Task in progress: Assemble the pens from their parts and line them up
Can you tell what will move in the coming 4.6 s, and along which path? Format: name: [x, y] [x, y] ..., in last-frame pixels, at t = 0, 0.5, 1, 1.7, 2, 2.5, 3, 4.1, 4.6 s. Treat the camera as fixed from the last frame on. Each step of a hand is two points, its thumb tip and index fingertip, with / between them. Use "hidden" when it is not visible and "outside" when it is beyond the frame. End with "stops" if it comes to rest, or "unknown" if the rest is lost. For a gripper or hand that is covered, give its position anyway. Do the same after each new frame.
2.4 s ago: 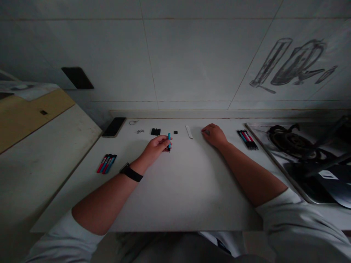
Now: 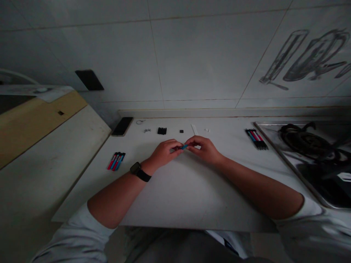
blue pen barrel with black clicker: [183, 148] [187, 144] [186, 150] [202, 147] [207, 146] hidden hidden hidden hidden
black pen grip section: hidden hidden hidden hidden hidden hidden hidden [175, 133] [194, 136]
left hand: [182, 151]/[184, 149] [183, 151]/[183, 150] [185, 157]/[186, 156] [176, 145]/[178, 144] [152, 131]/[154, 125] [143, 136]/[146, 129] [145, 136]/[147, 135] [157, 142]/[158, 141] [177, 138]/[177, 137]
right hand: [187, 148]/[185, 146] [190, 142]/[191, 141] [188, 149]/[189, 146] [209, 148]/[207, 148] [208, 149]/[206, 147] [194, 144]/[194, 143] [174, 138]/[172, 134] [176, 133]/[174, 132] [195, 138]/[191, 135]

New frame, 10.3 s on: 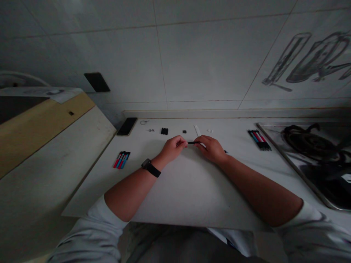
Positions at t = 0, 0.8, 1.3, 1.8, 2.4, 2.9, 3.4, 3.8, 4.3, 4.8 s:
black pen grip section: [192, 142] [188, 143] [183, 138] [184, 138] [185, 139] [188, 143] stops
small pen spring: hidden hidden hidden hidden [192, 135] [194, 142] hidden hidden hidden hidden
right hand: [195, 145]/[193, 144] [196, 143]/[194, 142] [192, 136]/[188, 134] [191, 134]/[188, 134] [194, 136]/[191, 137] [196, 142]/[194, 143] [194, 145]/[194, 144] [206, 130]/[203, 131] [204, 139]/[200, 138] [203, 141]/[199, 141]

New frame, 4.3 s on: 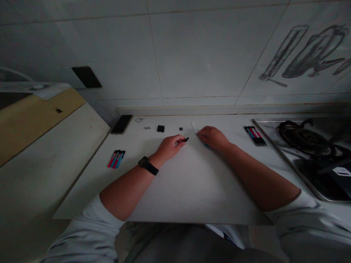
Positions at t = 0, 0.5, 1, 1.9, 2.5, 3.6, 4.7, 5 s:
thin white ink refill: hidden [197, 129] [195, 135] [193, 136] [192, 136] [191, 140] [194, 144] [195, 144]
right hand: [200, 136]/[196, 135] [200, 138]/[196, 138] [199, 140]/[195, 141] [197, 142]/[196, 144] [197, 136]/[195, 138] [195, 140]/[190, 141] [194, 144]/[185, 142] [194, 147]/[184, 138]

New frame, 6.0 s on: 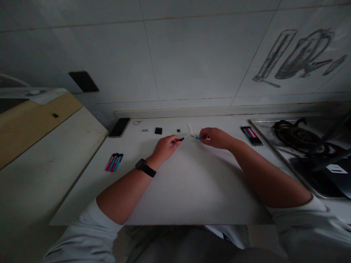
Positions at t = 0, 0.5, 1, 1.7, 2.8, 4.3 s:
blue pen barrel with black clicker: [202, 138] [201, 135] [198, 137] [192, 142] [190, 141] [190, 141]
right hand: [203, 141]/[202, 140] [200, 137]/[199, 136] [197, 140]/[195, 139] [193, 143]/[192, 143] stops

